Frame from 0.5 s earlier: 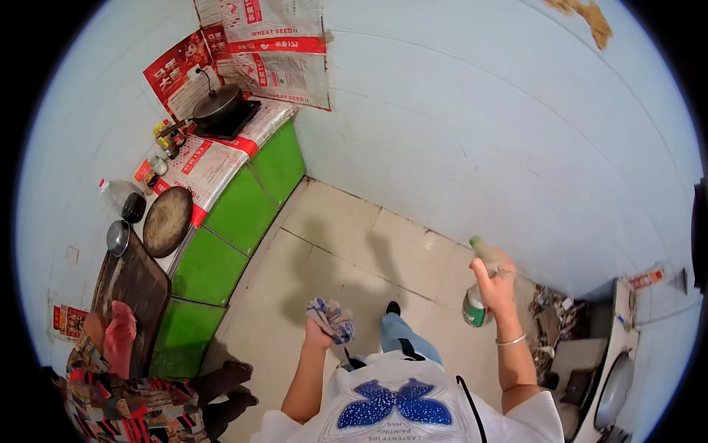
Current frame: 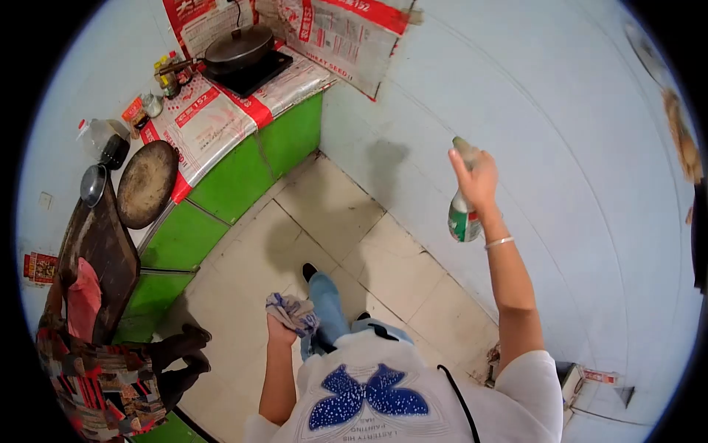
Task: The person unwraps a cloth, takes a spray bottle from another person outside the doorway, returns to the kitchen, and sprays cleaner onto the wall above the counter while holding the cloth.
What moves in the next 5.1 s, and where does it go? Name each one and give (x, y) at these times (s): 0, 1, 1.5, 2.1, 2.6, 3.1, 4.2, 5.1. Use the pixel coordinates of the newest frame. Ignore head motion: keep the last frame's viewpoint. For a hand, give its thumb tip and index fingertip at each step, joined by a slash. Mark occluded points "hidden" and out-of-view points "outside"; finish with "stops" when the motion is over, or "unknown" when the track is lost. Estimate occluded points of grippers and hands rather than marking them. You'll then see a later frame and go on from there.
white spray bottle with green trigger: (464, 208) (440, 100) (454, 96) (463, 95) (405, 123) (435, 121) (417, 117) (421, 86)
blue and grey patterned cloth: (293, 313) (259, 226) (265, 215) (298, 175) (394, 121) (436, 97) (364, 156) (393, 129)
left hand: (275, 291)/(289, 289) (247, 212)/(253, 211) (255, 200)/(260, 201) (303, 169)/(304, 170) (393, 110)/(400, 109) (445, 133)/(449, 106) (441, 107)/(452, 101) (448, 66)/(443, 68)
right hand: (451, 151)/(461, 150) (442, 57)/(446, 62) (466, 50)/(462, 58) (481, 58)/(481, 61) (428, 84)/(415, 90) (454, 87)/(452, 91) (422, 141)/(405, 142) (428, 110)/(409, 112)

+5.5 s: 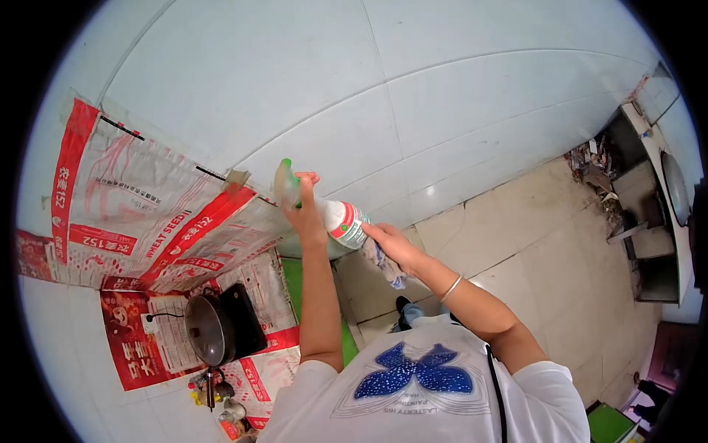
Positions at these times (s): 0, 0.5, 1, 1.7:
white spray bottle with green trigger: (332, 215) (328, 211) (324, 192) (311, 192)
blue and grey patterned cloth: (384, 262) (376, 269) (373, 254) (357, 255)
left hand: (305, 172)/(297, 164) (302, 167)/(306, 160) (322, 158)/(312, 146) (312, 151)/(299, 136)
right hand: (366, 220)/(364, 236) (358, 228)/(359, 244) (363, 205)/(345, 215) (338, 206)/(320, 215)

